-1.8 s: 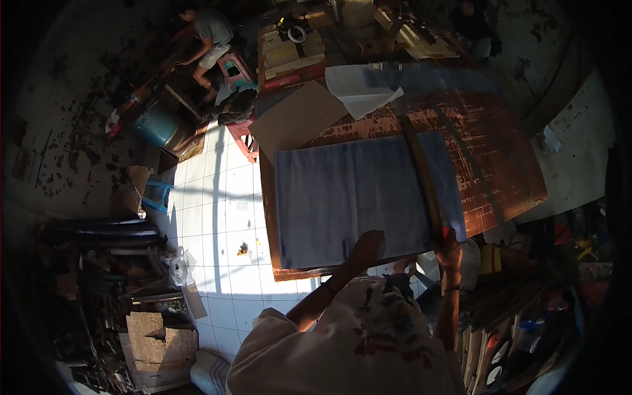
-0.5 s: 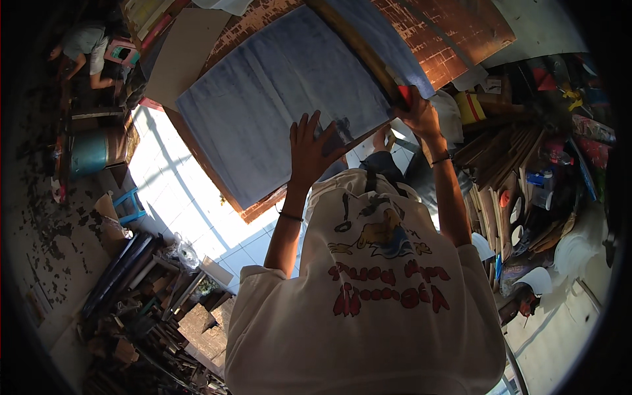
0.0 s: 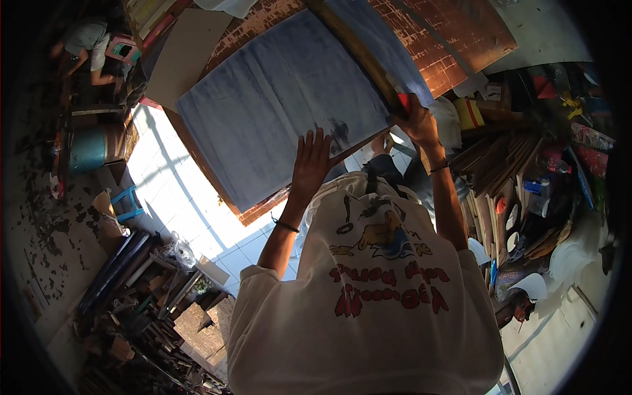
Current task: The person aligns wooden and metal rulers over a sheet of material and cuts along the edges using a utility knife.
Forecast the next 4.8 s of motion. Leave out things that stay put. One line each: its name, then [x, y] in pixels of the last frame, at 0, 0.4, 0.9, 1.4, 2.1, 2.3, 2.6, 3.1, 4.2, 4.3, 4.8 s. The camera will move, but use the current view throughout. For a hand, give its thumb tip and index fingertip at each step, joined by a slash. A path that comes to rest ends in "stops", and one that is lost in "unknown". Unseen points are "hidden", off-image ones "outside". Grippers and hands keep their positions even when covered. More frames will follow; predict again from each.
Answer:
long brown wooden ruler: [357, 49] [358, 50] [360, 52] [361, 52] [360, 62] [367, 65] [363, 63] [342, 82] [303, 105] stops
red utility knife: [403, 101] [403, 98] [398, 91] [395, 93] [386, 97] [388, 97] [385, 98] [360, 147] [344, 170] stops
left hand: [340, 158]/[328, 136] [337, 156]/[330, 139] [333, 153]/[329, 139] [326, 150]/[325, 134] [342, 136]/[332, 114] [343, 132]/[331, 118] [343, 133]/[335, 120] [314, 120]/[317, 105] [302, 90]/[273, 49] stops
right hand: [392, 117]/[406, 97] [394, 115]/[405, 95] [391, 112]/[402, 92] [389, 115]/[401, 93] [383, 121]/[394, 102] [385, 118]/[394, 99] [383, 119]/[397, 97] [359, 162]/[367, 148] [333, 179]/[346, 167] stops

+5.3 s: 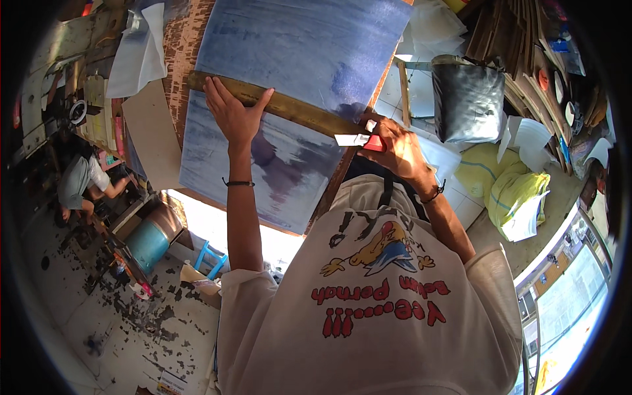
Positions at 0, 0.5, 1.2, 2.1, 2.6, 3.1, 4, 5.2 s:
red utility knife: [372, 143] [371, 150] [375, 146] [371, 145] [370, 141] [373, 145] [368, 145] [286, 78]
right hand: [367, 154]/[374, 133] [369, 157]/[377, 147] [369, 153]/[371, 137] [364, 153]/[362, 123] [363, 150]/[361, 122] [367, 151]/[362, 127] [365, 154]/[360, 124] [284, 90]/[292, 76]

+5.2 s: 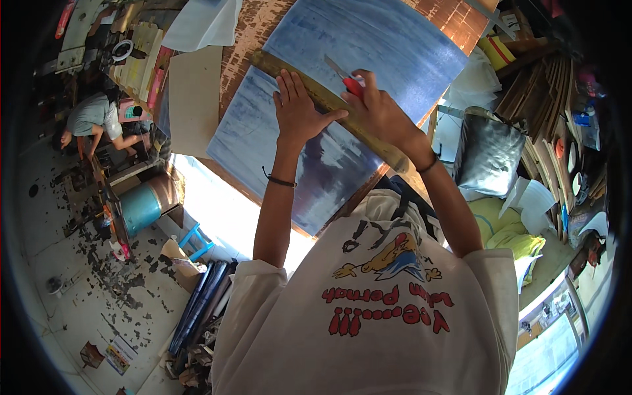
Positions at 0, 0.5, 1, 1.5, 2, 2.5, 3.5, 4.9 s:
long brown wooden ruler: [342, 112] [346, 117] [350, 122] [347, 124] [347, 123] [348, 126] [337, 112] [346, 117]
right hand: [348, 96]/[357, 87] [301, 77]/[301, 68] [297, 78]/[298, 73] [320, 97]/[316, 79] [310, 84]/[305, 63] [300, 83]/[299, 69] [337, 109]/[328, 84] [361, 127]/[356, 108]

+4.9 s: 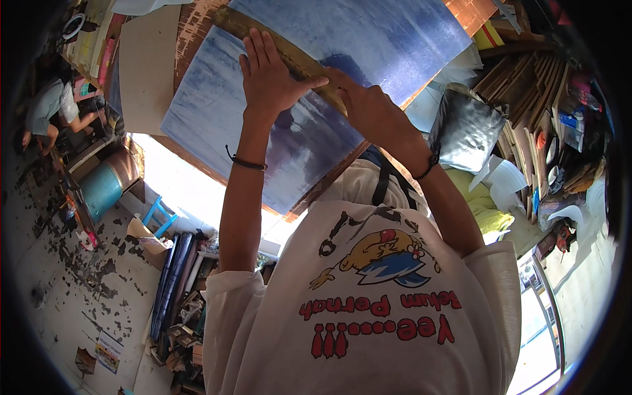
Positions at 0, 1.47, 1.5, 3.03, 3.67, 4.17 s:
long brown wooden ruler: [321, 83] [334, 97] [335, 97] [373, 22] [356, 32] outside
red utility knife: hidden hidden hidden [486, 74] [484, 22] outside
left hand: [326, 84]/[262, 33] [318, 80]/[260, 32] [318, 80]/[259, 32] [377, 121]/[374, 110] [276, 73]/[245, 86] [310, 28]/[258, 45]
right hand: [341, 96]/[336, 74] [402, 161]/[400, 133] [403, 162]/[401, 135] [482, 93]/[483, 58] [488, 44]/[468, 15] outside

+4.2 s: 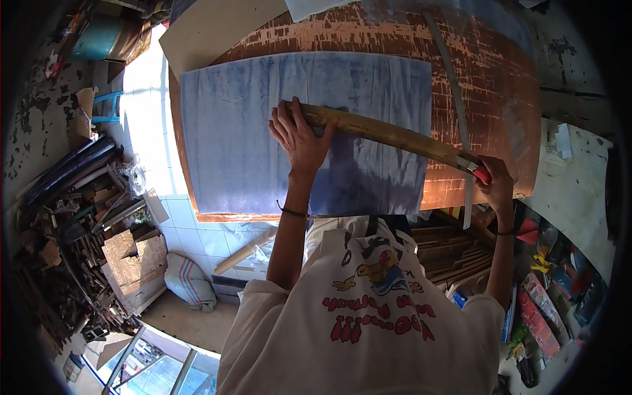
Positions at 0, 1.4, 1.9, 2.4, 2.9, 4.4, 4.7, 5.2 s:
long brown wooden ruler: [393, 135] [446, 166] [510, 134] [514, 120] [510, 122] [508, 117] [508, 119] [508, 127]
red utility knife: [481, 175] [524, 193] [534, 223] [522, 212] [515, 206] stops
blue translucent plastic sheet: [308, 134] [332, 127] [334, 124] [337, 120] [345, 118] [350, 114] stops
left hand: [331, 119]/[291, 98] [377, 91]/[364, 66] [449, 153]/[448, 127] [438, 156]/[429, 121] [420, 137]/[396, 100] [427, 143]/[419, 116] [404, 134]/[376, 106] [445, 159]/[435, 127]
right hand: [480, 179]/[481, 155] [519, 201]/[523, 185] [522, 230]/[533, 215] [508, 213]/[518, 206] [501, 209]/[511, 201] stops

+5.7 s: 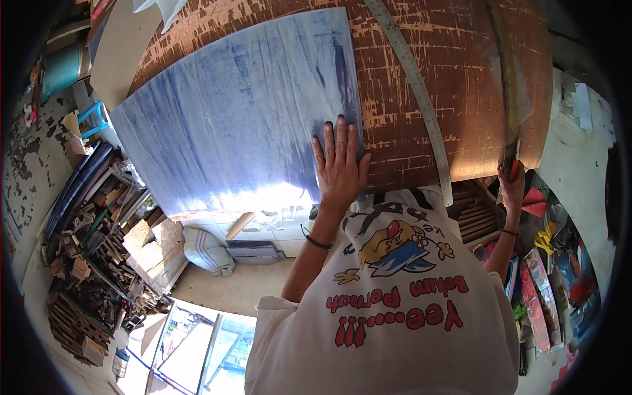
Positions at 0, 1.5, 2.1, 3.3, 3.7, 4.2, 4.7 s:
long brown wooden ruler: [509, 74] [512, 213] [512, 213] [512, 213] hidden hidden hidden
red utility knife: [515, 170] [474, 122] [474, 122] [474, 122] hidden hidden hidden
steel ruler: [423, 94] [422, 100] [417, 104] [356, 121] [352, 119] [346, 116] [344, 115]
left hand: [365, 154]/[345, 125] [364, 177]/[361, 126] [337, 26]/outside [348, 91]/[330, 20] [347, 93]/[327, 19] [338, 82]/[326, 17] [339, 81]/[322, 14]
right hand: [498, 169]/[512, 158] [418, 172]/[433, 166] [396, 211]/[409, 207] [379, 199]/[383, 188] [370, 188]/[382, 178] [364, 184]/[373, 176] [363, 182]/[372, 171]

